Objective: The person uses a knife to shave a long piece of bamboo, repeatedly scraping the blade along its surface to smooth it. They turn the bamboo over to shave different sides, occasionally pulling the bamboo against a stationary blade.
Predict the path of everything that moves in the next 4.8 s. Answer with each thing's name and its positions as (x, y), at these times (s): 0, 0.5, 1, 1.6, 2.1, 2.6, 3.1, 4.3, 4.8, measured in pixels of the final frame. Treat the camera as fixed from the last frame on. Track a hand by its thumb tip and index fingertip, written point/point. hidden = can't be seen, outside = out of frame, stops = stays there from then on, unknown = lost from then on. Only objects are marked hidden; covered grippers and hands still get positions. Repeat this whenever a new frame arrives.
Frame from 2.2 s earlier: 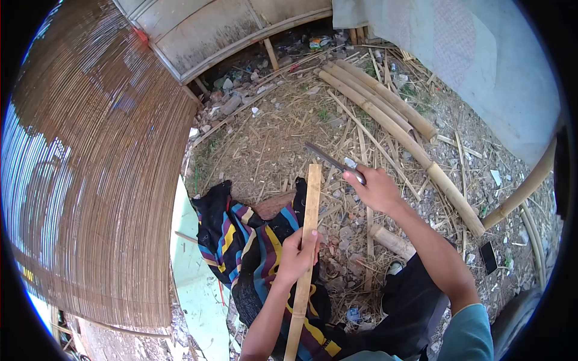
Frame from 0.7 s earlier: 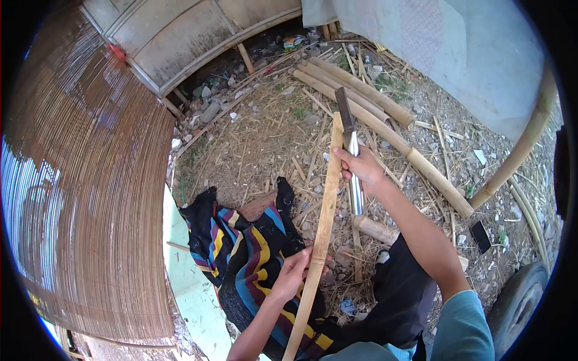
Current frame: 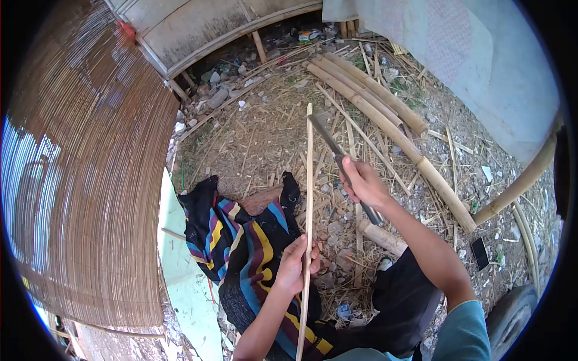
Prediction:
long flat bamboo strip: (309, 230) (296, 228) (305, 233) (303, 230) (312, 237) (305, 231) (302, 226) (305, 234) (306, 239)
knife with metal handle: (342, 164) (313, 250) (321, 245) (321, 244) (326, 205) (324, 239) (325, 233) (321, 249) (323, 231)
left hand: (301, 232)/(314, 242) (287, 233)/(300, 242) (295, 235)/(309, 244) (295, 233)/(306, 247) (308, 242)/(318, 254) (302, 243)/(313, 248) (295, 239)/(307, 243) (298, 237)/(309, 244) (297, 233)/(310, 242)
right hand: (341, 159)/(344, 177) (311, 266)/(323, 241) (315, 257)/(334, 237) (310, 251)/(321, 243) (310, 209)/(329, 207) (311, 251)/(329, 234) (310, 246)/(330, 226) (307, 261)/(326, 244) (310, 235)/(326, 226)

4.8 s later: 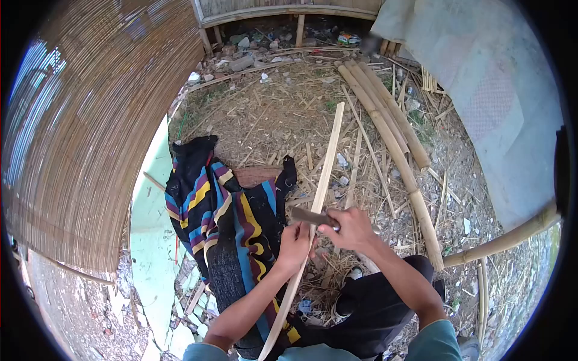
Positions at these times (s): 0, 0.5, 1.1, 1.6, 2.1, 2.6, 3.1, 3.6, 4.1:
long flat bamboo strip: (312, 226) (305, 229) (310, 221) (312, 223) (316, 220) (328, 230) (305, 214) (310, 218) (308, 227)
knife with metal handle: (332, 223) (325, 223) (331, 230) (342, 214) (349, 204) (366, 178) (363, 181) (367, 180) (359, 188)
left hand: (305, 218)/(315, 230) (302, 221)/(311, 228) (304, 219)/(313, 233) (306, 222)/(315, 236) (307, 225)/(317, 239) (322, 237)/(326, 248) (299, 214)/(312, 231) (312, 221)/(317, 224) (320, 231)/(314, 234)
right hand: (321, 223)/(334, 219) (309, 235)/(329, 218) (316, 238)/(334, 229) (327, 217)/(342, 214) (339, 204)/(348, 207) (356, 175)/(367, 179) (356, 181)/(365, 183) (362, 176)/(363, 162) (349, 185)/(352, 169)

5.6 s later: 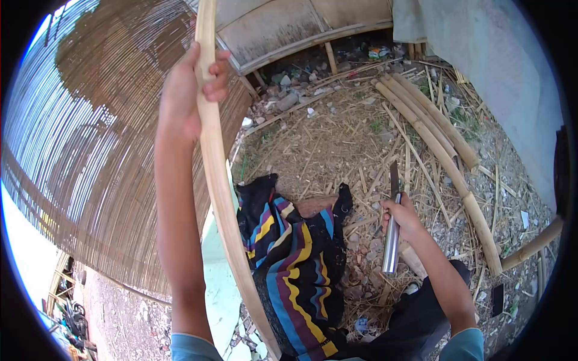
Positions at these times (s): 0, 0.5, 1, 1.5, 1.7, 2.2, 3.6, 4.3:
long flat bamboo strip: (215, 167) (237, 23) (334, 177) (302, 239) (294, 245) (302, 245) (316, 248) (320, 248)
knife with metal handle: (394, 217) (408, 194) (409, 194) (340, 250) (300, 275) (306, 276) (335, 253) (334, 258)
left hand: (199, 43)/(228, 50) outside (249, 166)/(271, 182) (210, 265)/(235, 283) (178, 287)/(209, 297) (206, 286)/(231, 302) (226, 295)/(244, 312) (236, 294)/(253, 310)
right hand: (382, 199)/(391, 194) (408, 174)/(407, 176) (400, 190)/(409, 181) (340, 262)/(340, 239) (309, 286)/(310, 266) (310, 281)/(321, 270) (342, 263)/(341, 254) (348, 265)/(344, 255)

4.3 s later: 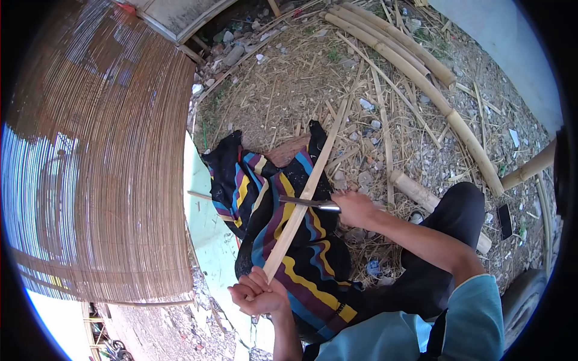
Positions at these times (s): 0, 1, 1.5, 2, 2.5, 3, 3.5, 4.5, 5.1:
long flat bamboo strip: (304, 200) (301, 197) (307, 195) (320, 198) (313, 196) (315, 197) (313, 199) (312, 206) (309, 200)
knife with metal handle: (325, 206) (319, 209) (317, 224) (335, 182) (333, 184) (324, 215) (324, 210) (341, 187) (336, 203)
left hand: (225, 285)/(250, 297) (215, 281)/(240, 292) (222, 284)/(249, 295) (249, 297)/(276, 304) (232, 290)/(261, 300) (241, 291)/(267, 301) (241, 291)/(264, 301) (245, 291)/(266, 299) (233, 287)/(255, 298)
right hand: (343, 210)/(335, 199) (342, 216)/(334, 205) (339, 224)/(329, 215) (357, 191)/(352, 180) (352, 197)/(346, 189) (346, 219)/(338, 211) (346, 214)/(338, 207) (361, 197)/(355, 189) (352, 207)/(346, 198)

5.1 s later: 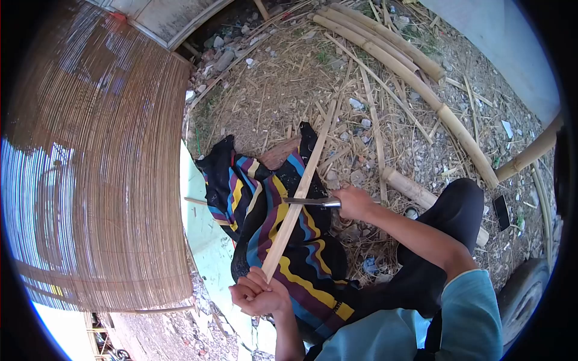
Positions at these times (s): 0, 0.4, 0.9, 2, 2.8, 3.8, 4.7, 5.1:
long flat bamboo strip: (298, 200) (276, 216) (283, 215) (282, 219) (287, 219) (273, 229) (270, 235) (271, 235)
knife with metal handle: (327, 202) (297, 234) (304, 226) (305, 218) (316, 201) (303, 204) (301, 225) (303, 230)
left hand: (227, 288)/(249, 298) (186, 303)/(210, 314) (201, 301)/(223, 313) (199, 302)/(224, 313) (199, 308)/(230, 318) (183, 316)/(209, 327) (176, 321)/(201, 333) (180, 324)/(201, 333)
right hand: (343, 206)/(337, 197) (309, 245)/(317, 226) (306, 234)/(318, 225) (307, 228)/(321, 217) (317, 211)/(329, 205) (305, 218)/(318, 211) (304, 234)/(315, 222) (303, 239)/(313, 226)

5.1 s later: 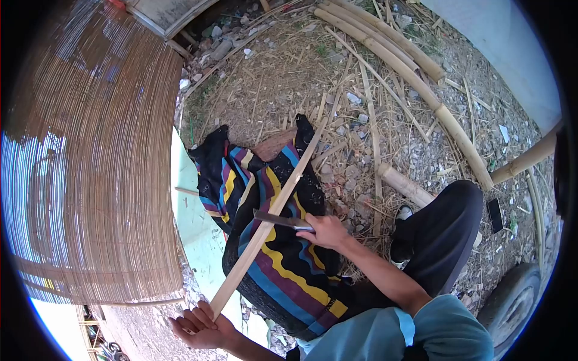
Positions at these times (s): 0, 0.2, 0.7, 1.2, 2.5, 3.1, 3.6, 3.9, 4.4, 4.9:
long flat bamboo strip: (266, 227) (271, 227) (260, 233) (245, 220) (238, 243) (243, 243) (244, 241) (242, 240) (247, 236) (252, 230)
knife with metal handle: (298, 224) (312, 195) (296, 222) (308, 204) (293, 228) (276, 242) (282, 237) (315, 204) (327, 202) (346, 207)
left hand: (171, 320)/(193, 330) (173, 317)/(198, 330) (191, 318)/(202, 307) (186, 231)/(226, 245) (156, 264)/(185, 275) (160, 262)/(191, 279) (158, 258)/(191, 275) (156, 256)/(186, 272) (157, 253)/(185, 268) (158, 257)/(185, 274)
right hand: (298, 232)/(308, 220) (309, 200)/(323, 196) (296, 228)/(303, 220) (314, 218)/(313, 206) (298, 239)/(309, 234) (286, 256)/(297, 243) (291, 250)/(303, 242) (316, 213)/(325, 214) (325, 204)/(335, 206) (340, 203)/(345, 210)

